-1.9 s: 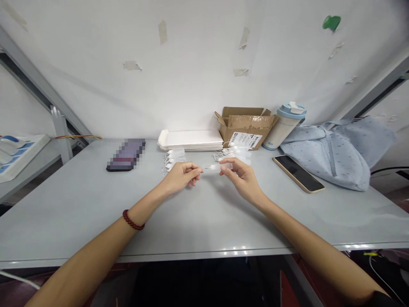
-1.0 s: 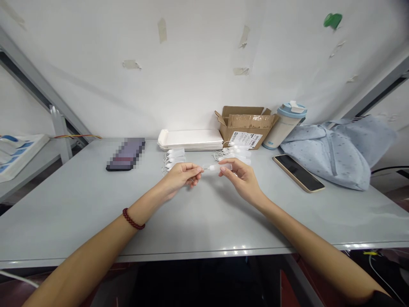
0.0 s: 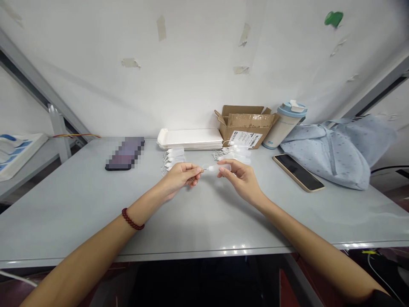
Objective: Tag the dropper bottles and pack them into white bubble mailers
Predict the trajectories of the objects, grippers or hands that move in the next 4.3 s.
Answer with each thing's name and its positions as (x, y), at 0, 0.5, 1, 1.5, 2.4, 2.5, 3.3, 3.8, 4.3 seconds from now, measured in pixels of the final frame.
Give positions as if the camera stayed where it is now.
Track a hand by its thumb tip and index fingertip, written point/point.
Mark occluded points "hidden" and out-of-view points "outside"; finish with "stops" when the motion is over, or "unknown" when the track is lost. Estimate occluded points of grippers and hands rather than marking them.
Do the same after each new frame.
small translucent dropper bottle: (217, 169) (216, 171) (215, 173) (215, 173) (216, 173) (216, 173) (199, 158) (176, 155) (175, 158)
left hand: (204, 169)/(199, 177) (203, 171)/(198, 178) (205, 173)/(200, 179) (205, 173)/(202, 178) (206, 174)/(203, 181) (206, 173)/(203, 181) (190, 157)/(187, 165) (168, 155)/(166, 160) (166, 158)/(164, 163)
right hand: (220, 168)/(217, 165) (218, 171)/(215, 169) (218, 173)/(214, 171) (218, 173)/(214, 170) (218, 173)/(215, 170) (218, 173)/(215, 170) (220, 168)/(220, 161) (225, 163)/(224, 162) (227, 162)/(225, 162)

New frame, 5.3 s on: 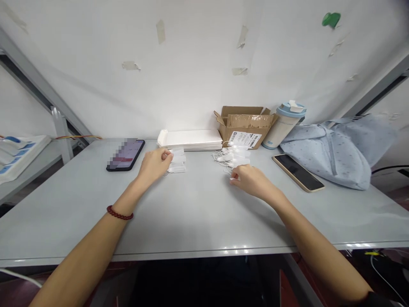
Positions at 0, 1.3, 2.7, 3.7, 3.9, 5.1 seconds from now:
small translucent dropper bottle: (235, 175) (224, 187) (219, 182) (218, 181) (213, 173) (214, 175)
left hand: (173, 155)/(173, 159) (206, 174)/(203, 183) (208, 180)/(206, 187) (209, 181)/(206, 188) (202, 171)/(198, 178) (205, 178)/(202, 179)
right hand: (233, 180)/(233, 183) (213, 182)/(210, 185) (212, 181)/(210, 185) (209, 182)/(211, 180) (214, 176)/(212, 173) (213, 179)/(209, 176)

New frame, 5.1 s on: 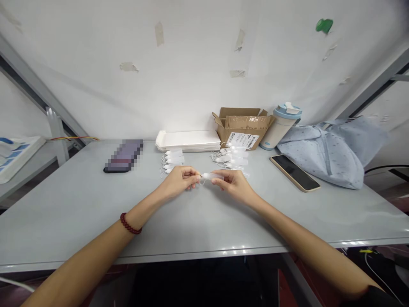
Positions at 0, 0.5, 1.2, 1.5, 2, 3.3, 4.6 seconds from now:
small translucent dropper bottle: (213, 176) (212, 174) (200, 164) (174, 160) (175, 167) (178, 166) hidden
small translucent dropper bottle: hidden hidden hidden hidden hidden (240, 173) (225, 174)
left hand: (203, 179)/(201, 180) (201, 174)/(199, 179) (188, 165)/(185, 168) (164, 158)/(162, 162) (167, 166)/(163, 171) (181, 171)/(174, 168) (197, 173)/(197, 168)
right hand: (211, 180)/(207, 177) (212, 178)/(208, 176) (212, 179)/(210, 171) (225, 169)/(222, 163) (233, 171)/(231, 167) (239, 176)/(237, 172) (221, 177)/(219, 175)

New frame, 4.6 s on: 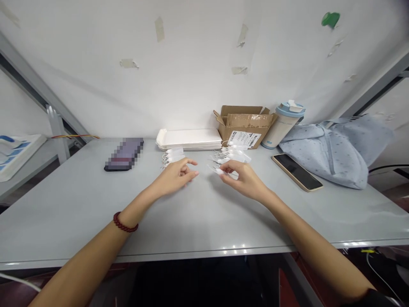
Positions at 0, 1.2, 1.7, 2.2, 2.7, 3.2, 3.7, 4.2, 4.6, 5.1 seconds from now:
small translucent dropper bottle: (226, 173) (219, 182) (219, 182) (217, 184) (213, 176) (212, 179) (212, 181) (213, 177) (212, 181) (213, 177)
left hand: (198, 172)/(197, 166) (205, 178)/(203, 185) (205, 179)/(202, 185) (205, 181)/(204, 187) (201, 173)/(200, 179) (202, 176)/(197, 184) (202, 180)/(199, 187) (200, 170)/(197, 182) (203, 179)/(198, 187) (200, 169)/(198, 182)
right hand: (222, 176)/(220, 174) (214, 185)/(213, 182) (214, 185)/(214, 182) (213, 187)/(210, 184) (212, 182)/(212, 177) (212, 185)/(210, 180) (211, 186)/(210, 181) (213, 183)/(210, 177) (212, 186)/(210, 181) (214, 182)/(210, 176)

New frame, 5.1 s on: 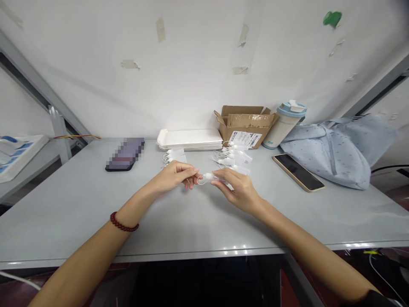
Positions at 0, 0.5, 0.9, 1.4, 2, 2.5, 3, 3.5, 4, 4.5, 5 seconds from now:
small translucent dropper bottle: (213, 177) (201, 178) (181, 175) (179, 174) (179, 174) hidden hidden hidden hidden hidden hidden
small translucent dropper bottle: hidden hidden hidden hidden (226, 164) (221, 166) (219, 170) (218, 170) (218, 172) (218, 172) (216, 175)
left hand: (200, 169)/(199, 182) (191, 181)/(184, 188) (171, 176)/(162, 183) (170, 179)/(161, 185) (176, 164)/(168, 174) (196, 165)/(197, 171) (201, 171)/(201, 176) (202, 172)/(200, 179) (204, 173)/(201, 180) (204, 173)/(201, 179) (203, 177)/(201, 182)
right hand: (215, 182)/(210, 176) (216, 177)/(214, 171) (219, 173)/(217, 162) (221, 172)/(218, 166) (223, 170)/(219, 166) (221, 169)/(218, 165) (221, 168)/(217, 166) (219, 170)/(216, 169) (220, 169)/(216, 171) (219, 169)/(216, 172) (215, 173)/(210, 175)

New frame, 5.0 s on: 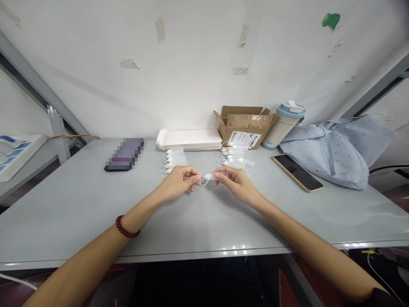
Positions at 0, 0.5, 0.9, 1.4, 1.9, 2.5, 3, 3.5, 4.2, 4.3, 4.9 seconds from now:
small translucent dropper bottle: (215, 176) (215, 179) (215, 179) (214, 176) (215, 175) (214, 179) (215, 180) (213, 179) (210, 186) (207, 187) (176, 166)
left hand: (203, 177)/(200, 183) (203, 180)/(201, 185) (204, 181)/(201, 185) (202, 177)/(198, 185) (203, 173)/(198, 185) (203, 180)/(198, 188) (204, 181)/(199, 188) (200, 176)/(196, 187) (201, 190)/(196, 196) (197, 188)/(192, 193) (168, 166)/(157, 173)
right hand: (215, 173)/(210, 176) (215, 174)/(210, 178) (214, 176)/(209, 178) (215, 174)/(209, 176) (216, 173)/(210, 174) (214, 176)/(209, 178) (213, 177)/(209, 179) (213, 176)/(208, 178) (207, 188)/(204, 187) (205, 191)/(202, 188) (226, 172)/(223, 167)

